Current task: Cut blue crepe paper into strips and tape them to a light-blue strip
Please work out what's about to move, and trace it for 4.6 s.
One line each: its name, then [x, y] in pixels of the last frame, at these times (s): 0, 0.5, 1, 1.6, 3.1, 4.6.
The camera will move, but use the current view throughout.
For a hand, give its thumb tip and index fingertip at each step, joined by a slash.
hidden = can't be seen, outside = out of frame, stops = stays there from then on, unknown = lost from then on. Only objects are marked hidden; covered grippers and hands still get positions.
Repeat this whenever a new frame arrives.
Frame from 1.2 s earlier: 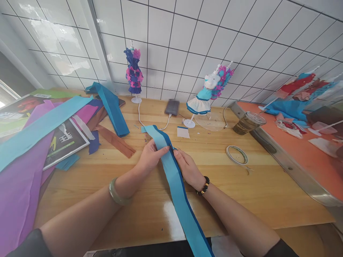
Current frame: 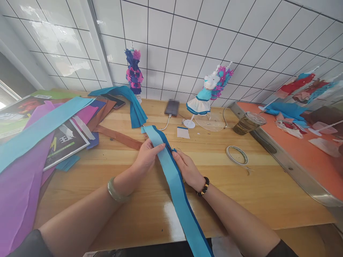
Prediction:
left hand: [166, 144]/[165, 141] [170, 147]/[167, 144] [170, 147]/[167, 145] [170, 148]/[167, 145] [165, 144]/[164, 140] [171, 149]/[170, 145]

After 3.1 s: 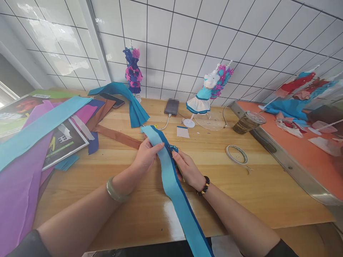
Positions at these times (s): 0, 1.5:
left hand: [165, 143]/[164, 140] [171, 148]/[169, 144]

